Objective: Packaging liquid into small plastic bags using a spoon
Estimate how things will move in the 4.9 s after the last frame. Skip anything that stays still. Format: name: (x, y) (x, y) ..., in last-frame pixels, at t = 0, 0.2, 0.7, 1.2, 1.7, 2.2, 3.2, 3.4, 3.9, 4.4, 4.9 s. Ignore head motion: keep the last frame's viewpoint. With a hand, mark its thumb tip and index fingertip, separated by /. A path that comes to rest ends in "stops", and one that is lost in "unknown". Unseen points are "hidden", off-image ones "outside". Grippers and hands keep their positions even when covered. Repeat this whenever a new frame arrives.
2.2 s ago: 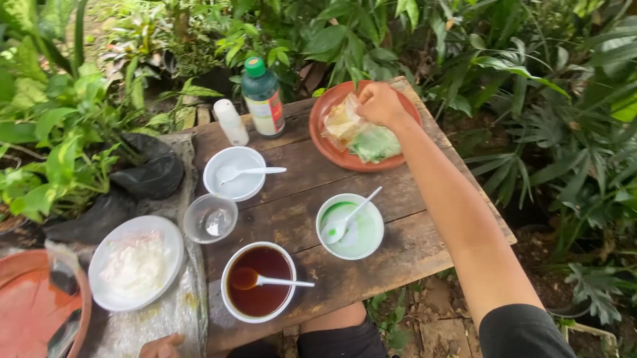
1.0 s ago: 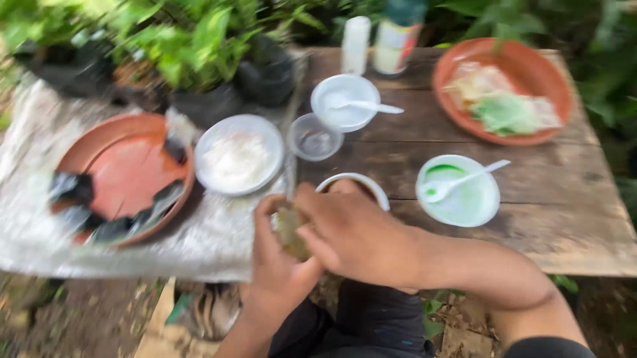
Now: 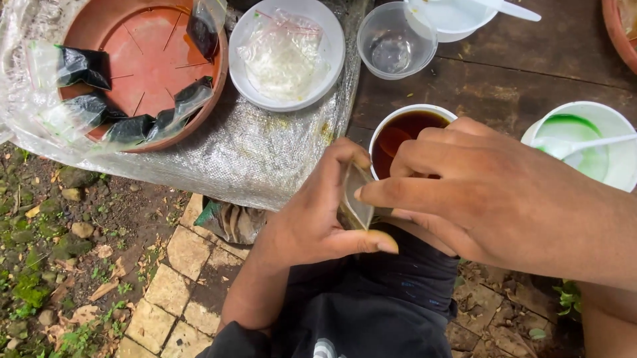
small yellow-stained clear zip bag: (355, 199) (361, 203) (373, 200) (370, 198) (366, 203) (340, 154) (343, 157) (344, 156) (350, 158) (355, 162) (349, 170)
white plastic spoon with amber stain: (400, 143) (400, 143) (400, 143) (400, 143) (400, 143) (427, 163) (447, 139) (448, 137) (455, 135) (466, 142) (415, 157)
left hand: (393, 248)/(368, 169) (392, 255)/(376, 173) (396, 258)/(388, 157) (405, 264)/(389, 165) (393, 262)/(378, 182) (366, 189)/(346, 134) (371, 200)/(359, 124) (370, 192)/(360, 124) (377, 191)/(363, 128) (381, 194)/(370, 139) (378, 201)/(369, 148)
right hand: (402, 220)/(366, 197) (397, 221)/(375, 207) (400, 215)/(393, 215) (394, 218)/(381, 208) (402, 230)/(373, 211) (441, 178)/(469, 153) (453, 140)/(453, 132) (460, 138)/(462, 129) (469, 136)/(468, 128) (479, 140)/(469, 129) (425, 165)/(426, 156)

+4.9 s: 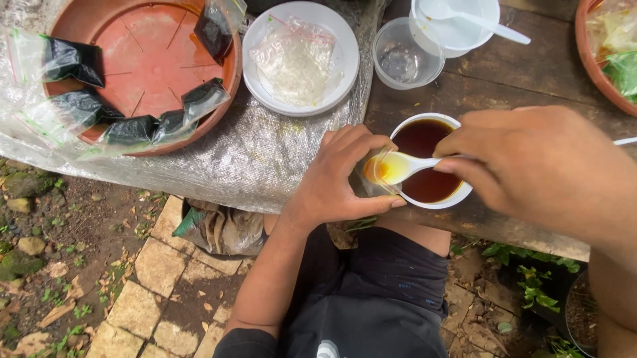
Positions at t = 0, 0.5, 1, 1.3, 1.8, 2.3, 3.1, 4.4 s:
white plastic spoon with amber stain: (426, 163) (374, 180) (478, 136) (472, 135) (468, 129) (461, 143) (471, 168) (373, 174)
left hand: (403, 204)/(393, 153) (399, 202)/(389, 166) (399, 197)/(393, 157) (402, 196)/(392, 153) stops
right hand: (447, 169)/(444, 161) (407, 186)/(412, 182) (495, 135)/(491, 135) (484, 138)/(482, 137) (475, 138)/(478, 136) (465, 153)/(466, 151) (476, 173)/(474, 176) (391, 200)/(423, 192)

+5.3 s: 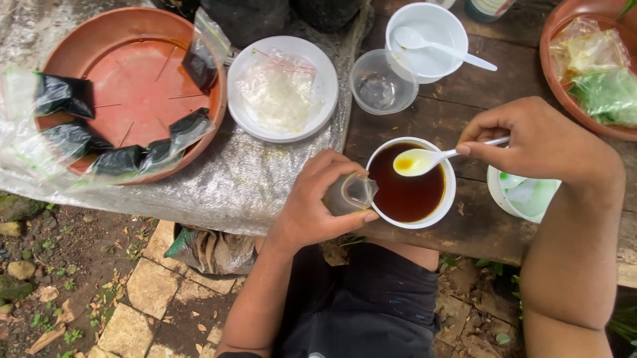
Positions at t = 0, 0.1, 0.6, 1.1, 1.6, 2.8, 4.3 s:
white plastic spoon with amber stain: (446, 154) (450, 150) (442, 148) (430, 154) (422, 169) (446, 191) (384, 183)
right hand: (461, 149)/(460, 151) (464, 150)/(464, 151) (454, 148)/(454, 148) (441, 154)/(440, 154) (435, 167)/(433, 168) (454, 189)/(455, 191) (394, 184)/(411, 180)

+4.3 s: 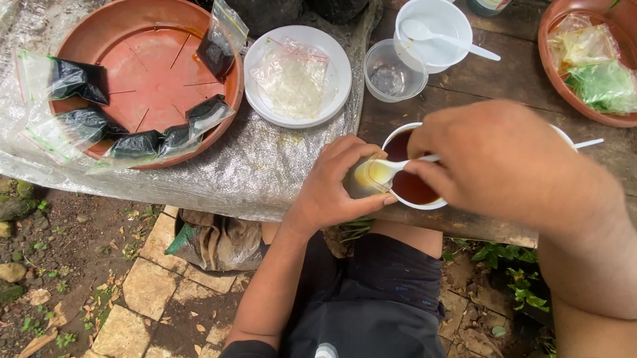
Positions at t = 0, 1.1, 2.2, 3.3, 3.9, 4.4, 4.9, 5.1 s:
white plastic spoon with amber stain: (402, 165) (455, 169) (448, 164) (452, 153) (453, 154) (461, 152) (396, 174) (379, 182)
right hand: (413, 165)/(428, 162) (467, 165)/(460, 168) (459, 163)/(454, 162) (466, 154)/(459, 152) (468, 154)/(460, 152) (476, 149)/(470, 147) (404, 177)/(428, 180) (388, 206)/(420, 197)

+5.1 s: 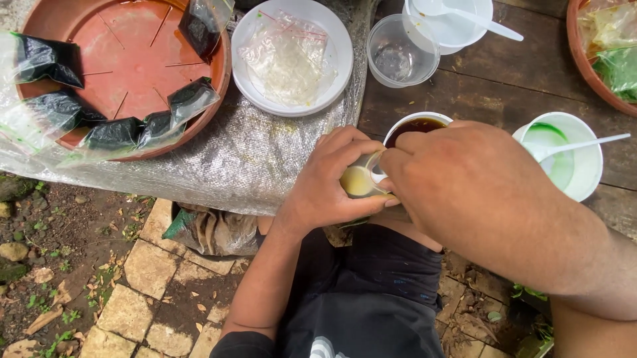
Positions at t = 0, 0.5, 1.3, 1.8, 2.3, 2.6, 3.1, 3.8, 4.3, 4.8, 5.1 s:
small yellow-stained clear zip bag: (363, 177) (366, 165) outside (451, 31) (448, 42) (449, 34) (442, 45) (447, 70) (453, 75) (452, 77) (456, 68)
white plastic spoon with amber stain: (377, 179) (480, 118) (462, 127) (465, 121) (456, 130) (451, 138) (474, 134) (568, 84) (555, 37) (544, 42) (533, 52)
left hand: (398, 202)/(385, 153) (397, 184)/(384, 144) (499, 1)/outside (478, 56)/(448, 10) (476, 69)/(446, 25) (478, 64)/(440, 19) (471, 72)/(435, 28) (468, 101)/(443, 56) (482, 103)/(463, 42) (479, 103)/(461, 41) (483, 100)/(454, 52)
right hand: (386, 206)/(422, 198) (494, 118)/(499, 112) (479, 124)/(481, 115) (493, 116)/(497, 124) (485, 118)/(482, 127) (481, 124)/(472, 136) (496, 124)/(497, 136) (583, 86)/(579, 85) (577, 41)/(573, 40) (569, 44)/(568, 43) (560, 57)/(564, 56)

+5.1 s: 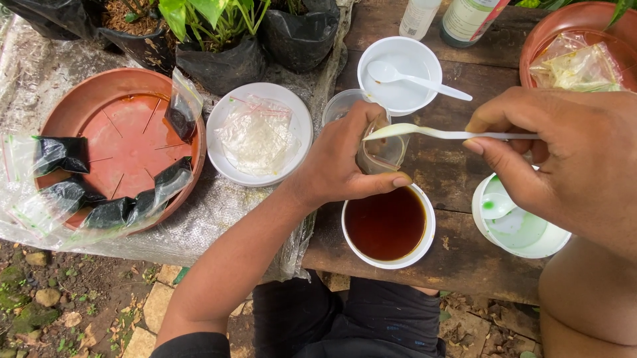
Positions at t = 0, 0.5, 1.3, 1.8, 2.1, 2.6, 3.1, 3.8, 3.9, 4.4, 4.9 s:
small yellow-stained clear zip bag: (381, 151) (368, 139) (353, 120) (349, 124) (349, 128) (361, 136) (376, 149) (381, 159) (381, 159) (363, 131) (357, 127)
white plastic spoon with amber stain: (447, 134) (466, 135) (404, 189) (398, 213) (400, 219) (449, 188) (476, 147) (453, 139) (451, 142) (472, 147) (414, 180)
left hand: (405, 181)/(381, 135) (400, 168)/(372, 118) (383, 141)/(345, 101) (384, 148)/(339, 101) (382, 156)/(339, 107) (392, 158)/(353, 117) (404, 176)/(380, 131) (408, 188)/(384, 132) (407, 188)/(385, 130) (394, 154)/(357, 113) (387, 141)/(348, 105)
right hand: (470, 140)/(474, 138) (482, 140)/(487, 139) (422, 184)/(440, 185) (410, 210)/(424, 205) (414, 213)/(427, 210) (457, 194)/(480, 195) (480, 151)/(492, 150) (461, 143)/(479, 141) (461, 148)/(477, 144) (479, 153)/(492, 153) (431, 181)/(462, 183)

